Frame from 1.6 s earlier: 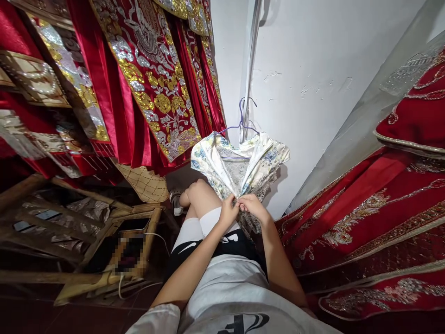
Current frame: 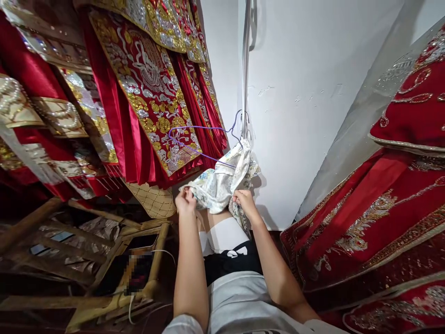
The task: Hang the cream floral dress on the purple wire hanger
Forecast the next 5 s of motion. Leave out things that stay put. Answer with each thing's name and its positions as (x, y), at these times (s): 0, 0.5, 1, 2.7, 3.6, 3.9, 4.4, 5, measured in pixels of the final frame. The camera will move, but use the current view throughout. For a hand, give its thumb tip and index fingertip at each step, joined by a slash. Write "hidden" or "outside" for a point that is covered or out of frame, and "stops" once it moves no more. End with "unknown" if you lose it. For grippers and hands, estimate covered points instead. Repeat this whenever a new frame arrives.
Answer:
cream floral dress: (226, 184) (253, 211) hidden hidden (259, 179) (231, 206) (203, 218) (246, 178)
purple wire hanger: (219, 144) (219, 144) (219, 144) hidden (241, 135) (206, 170) (205, 180) (242, 142)
right hand: (234, 194)/(234, 201) (244, 189)/(241, 192) unknown

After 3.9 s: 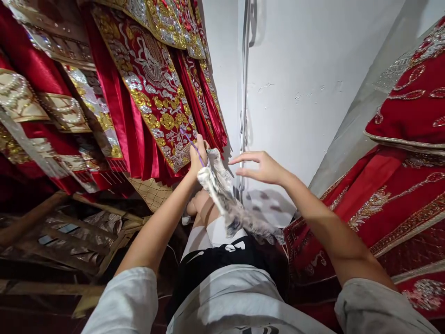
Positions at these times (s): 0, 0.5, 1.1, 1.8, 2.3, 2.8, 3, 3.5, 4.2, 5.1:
cream floral dress: (229, 202) (201, 214) (245, 175) (232, 174) (235, 176) (234, 179) (236, 178) (241, 177) (244, 181) (255, 189)
purple wire hanger: (205, 167) (203, 177) (241, 140) (238, 148) stops
left hand: (202, 132)/(206, 151) (227, 133)/(239, 140) (235, 178)/(230, 175) (238, 193)/(231, 187) (241, 191)/(235, 186) unknown
right hand: (237, 168)/(227, 159) (242, 179)/(238, 147) (251, 158)/(253, 134) (238, 193)/(240, 198) (236, 202)/(240, 203) (243, 199)/(248, 203) (243, 201)/(246, 205) (251, 169)/(253, 172) (240, 146)/(241, 152) (259, 188)/(263, 194)

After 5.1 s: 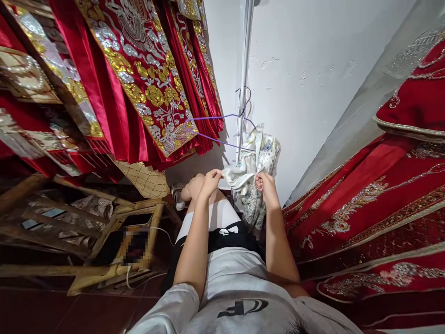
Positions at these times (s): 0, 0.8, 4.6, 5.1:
cream floral dress: (250, 176) (245, 190) (234, 169) (224, 163)
purple wire hanger: (226, 130) (226, 130) hidden (233, 121)
right hand: (255, 176)/(258, 182) (245, 181)/(243, 170) (245, 179)/(241, 191) (239, 174)/(241, 184)

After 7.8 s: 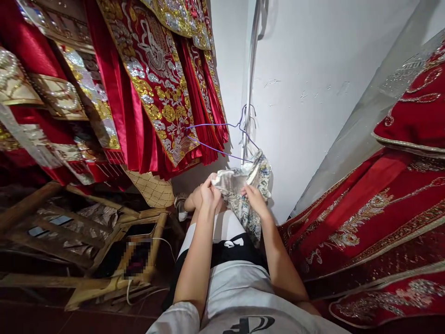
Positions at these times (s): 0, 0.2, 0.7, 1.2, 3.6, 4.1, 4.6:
cream floral dress: (247, 190) (251, 198) (254, 191) (234, 179) (251, 172) (211, 211) (255, 176)
purple wire hanger: (228, 139) (228, 139) (228, 139) (249, 143) (241, 129) (203, 173) (263, 134)
right hand: (243, 184)/(240, 194) (248, 171)/(235, 180) (257, 161)/(254, 158) (256, 161)/(253, 163) (294, 131)/(275, 133) (234, 182)/(229, 151) (278, 151)/(287, 128)

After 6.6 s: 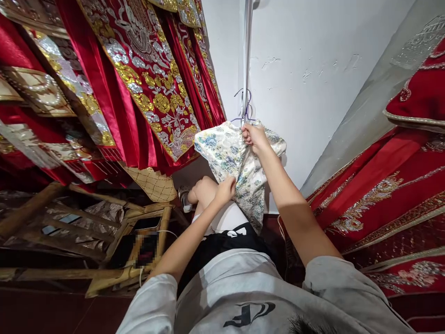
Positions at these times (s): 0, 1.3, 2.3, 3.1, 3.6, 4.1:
cream floral dress: (240, 165) (250, 176) (245, 179) (242, 171) (244, 180) (259, 195)
purple wire hanger: (242, 124) (242, 124) (242, 124) (255, 127) (250, 134) (248, 134)
left hand: (235, 186)/(235, 187) (219, 167)/(220, 170) (229, 182)/(220, 185) (199, 156)/(202, 154) (197, 146)/(197, 150) unknown
right hand: (242, 124)/(245, 129) (246, 183)/(249, 191) (256, 145)/(252, 136) (270, 149)/(265, 147) (263, 156)/(260, 157) (260, 156)/(257, 158)

